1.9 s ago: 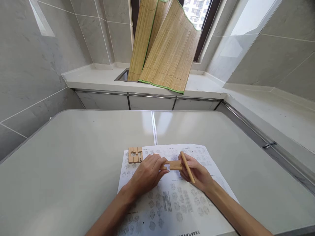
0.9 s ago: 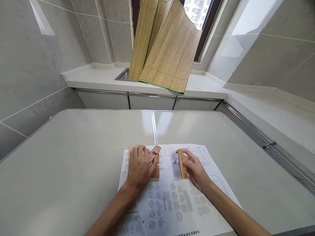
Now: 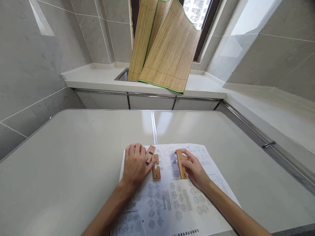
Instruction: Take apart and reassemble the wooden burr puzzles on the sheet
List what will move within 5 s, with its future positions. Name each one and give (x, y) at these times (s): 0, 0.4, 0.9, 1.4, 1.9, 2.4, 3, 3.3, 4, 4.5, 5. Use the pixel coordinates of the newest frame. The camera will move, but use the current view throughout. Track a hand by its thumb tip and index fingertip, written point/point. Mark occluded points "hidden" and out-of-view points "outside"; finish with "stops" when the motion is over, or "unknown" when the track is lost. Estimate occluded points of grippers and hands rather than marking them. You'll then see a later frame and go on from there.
flat wooden piece with closed slot: (181, 165) (177, 166) (173, 168) (173, 167) (175, 168) (173, 170) (169, 169) (166, 168) (156, 160) (148, 151) (148, 152)
flat wooden piece with C-shaped notch: (150, 155) (153, 157) (149, 154) (156, 158) (159, 163) (158, 171) (160, 174) (158, 174) (149, 167) (138, 159) (135, 160)
flat wooden piece with side notch: (156, 167) (156, 167) (156, 167) (160, 169) (164, 172) (164, 169) (164, 170) (162, 170) (152, 164) (143, 154) (141, 154)
notched square wooden bar: (134, 152) (134, 152) (134, 152) (134, 152) (134, 152) (134, 152) (134, 152) (134, 152) (128, 152) (125, 154) (123, 156)
notched square wooden bar: (130, 154) (130, 154) (130, 154) (130, 154) (130, 154) (130, 154) (130, 154) (130, 154) (123, 155) (120, 158) (117, 160)
left hand: (150, 154)/(147, 157) (153, 157)/(150, 159) (148, 154)/(147, 156) (156, 159)/(155, 162) (155, 160)/(156, 164) (173, 188)/(171, 158) (172, 182)/(172, 160) (170, 180)/(172, 159) (160, 165)/(158, 151) (152, 158)/(147, 143) (110, 139)/(110, 139)
right hand: (179, 159)/(176, 156) (175, 161)/(173, 155) (172, 163)/(170, 157) (171, 164)/(170, 155) (174, 164)/(172, 157) (173, 164)/(170, 162) (171, 167)/(167, 164) (171, 168)/(166, 166) (171, 168)/(167, 165) (172, 167)/(168, 165) (174, 166)/(169, 168)

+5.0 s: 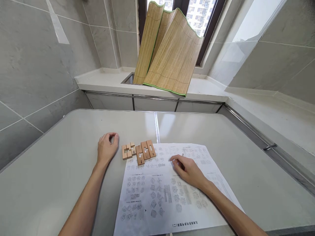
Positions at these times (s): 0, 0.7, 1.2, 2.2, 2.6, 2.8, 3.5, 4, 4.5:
pale notched wooden bar: (133, 149) (133, 149) (133, 149) (133, 149) (133, 149) (133, 149) (133, 150) (132, 148) (156, 166)
notched square wooden bar: (129, 151) (129, 151) (129, 151) (129, 151) (129, 151) (129, 151) (129, 151) (128, 150) (150, 169)
notched square wooden bar: (125, 152) (125, 152) (125, 152) (125, 152) (125, 152) (125, 152) (125, 155) (133, 162) (144, 171)
left hand: (117, 135)/(117, 136) (116, 137)/(118, 138) (118, 138)/(119, 139) (124, 140)/(125, 142) (127, 142)/(128, 145) (126, 141)/(129, 144) (138, 154)/(134, 142) (137, 151)/(133, 143) (162, 181)/(157, 157)

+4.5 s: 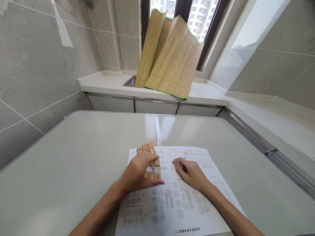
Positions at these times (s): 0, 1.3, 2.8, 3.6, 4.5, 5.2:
pale notched wooden bar: (157, 169) (172, 187) (174, 166) (176, 164) (176, 168) (171, 179)
notched square wooden bar: (152, 172) (162, 179) (162, 185) (162, 173) (164, 173) (167, 178)
notched square wooden bar: (147, 174) (159, 179) (157, 177) (154, 181) stops
left hand: (164, 184)/(159, 160) (167, 200)/(165, 170) (156, 192)/(161, 168) (162, 186)/(164, 165) (167, 185)/(165, 162) (168, 189)/(169, 169)
right hand: (177, 165)/(174, 167) (171, 184)/(168, 179) (175, 162)/(173, 165) (176, 163)/(174, 163) (182, 171)/(177, 168) (174, 184)/(172, 176)

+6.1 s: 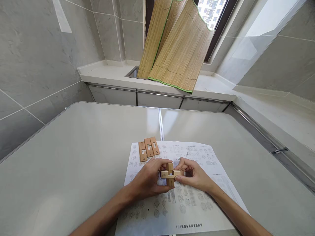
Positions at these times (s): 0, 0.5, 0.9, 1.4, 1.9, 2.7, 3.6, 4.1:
pale notched wooden bar: (171, 174) (171, 171) (170, 170) (166, 164) (161, 156) (162, 157) stops
notched square wooden bar: (170, 175) (171, 177) (171, 176) (166, 168) (161, 159) (163, 161) stops
notched square wooden bar: (157, 177) (157, 177) (157, 177) (157, 177) (157, 177) (168, 166) (172, 167) (174, 163)
left hand: (170, 185)/(172, 165) (172, 191)/(173, 166) (173, 191)/(173, 165) (172, 185)/(169, 161) (168, 171)/(162, 152) (169, 173)/(164, 153) (171, 175)/(166, 154) (169, 173)/(164, 154)
right hand: (174, 178)/(177, 174) (175, 175)/(177, 170) (175, 173)/(174, 168) (174, 171)/(173, 166) (169, 183)/(162, 173) (173, 169)/(166, 166) (175, 167)/(169, 167) (177, 166)/(174, 162)

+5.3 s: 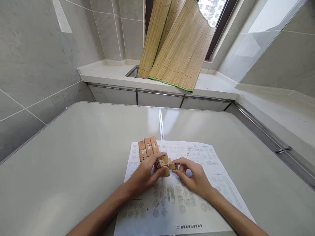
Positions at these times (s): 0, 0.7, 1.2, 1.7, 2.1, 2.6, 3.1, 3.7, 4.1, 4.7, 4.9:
flat wooden piece with C-shaped notch: (142, 151) (142, 151) (142, 151) (142, 151) (142, 151) (142, 151) (142, 151) (142, 151) (142, 151) (142, 151) (140, 164)
pale notched wooden bar: (162, 163) (163, 163) (164, 163) (165, 166) (165, 166) (166, 164) (170, 169) (194, 143) (199, 143) stops
notched square wooden bar: (165, 167) (167, 169) (168, 168) (168, 170) (169, 170) (170, 169) (172, 168) (195, 142) (200, 142) stops
notched square wooden bar: (171, 166) (170, 165) (171, 165) (171, 168) (171, 169) (172, 165) (173, 171) (193, 144) (198, 144) stops
left hand: (165, 168)/(166, 155) (164, 168)/(168, 158) (166, 169)/(167, 157) (171, 184)/(168, 161) (171, 184)/(169, 161) (172, 184)/(170, 158) (171, 182)/(172, 158) (154, 157)/(154, 144) (154, 157)/(152, 141) (154, 158)/(155, 143) (154, 158)/(157, 145)
right hand: (175, 169)/(173, 165) (175, 169)/(173, 164) (175, 169)/(172, 164) (175, 171)/(171, 166) (175, 172)/(172, 167) (175, 167)/(171, 168) (177, 167)/(179, 176) (198, 144)/(199, 151) (203, 144)/(206, 152) (205, 143)/(207, 147) (205, 142)/(208, 146)

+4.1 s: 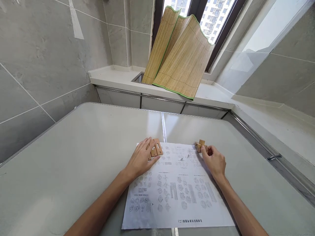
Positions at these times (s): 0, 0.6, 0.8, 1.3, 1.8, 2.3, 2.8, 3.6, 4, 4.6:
flat wooden piece with closed slot: (158, 147) (158, 147) (159, 147) (162, 152) (173, 167) (174, 167) (176, 166) (182, 159) (182, 161) (180, 162)
flat wooden piece with C-shaped notch: (150, 157) (150, 157) (151, 157) (152, 161) (162, 170) (162, 160) (161, 157) (169, 155) (178, 156) (176, 158)
flat wooden piece with side notch: (154, 151) (154, 151) (154, 151) (157, 156) (168, 168) (170, 163) stops
left hand: (158, 157)/(157, 142) (159, 157)/(160, 143) (159, 157)/(161, 146) (161, 164)/(165, 151) (170, 186)/(177, 162) (164, 182)/(168, 154) (161, 174)/(161, 153) (165, 156)/(158, 168) (171, 160)/(165, 172) (170, 160)/(164, 171)
right hand: (203, 147)/(206, 155) (205, 146)/(206, 150) (205, 145)/(207, 150) (210, 144)/(212, 144) (182, 161)/(180, 154) (174, 180)/(173, 156) (176, 176)/(175, 155) (184, 166)/(183, 151) (187, 169)/(181, 153) (183, 176)/(181, 153)

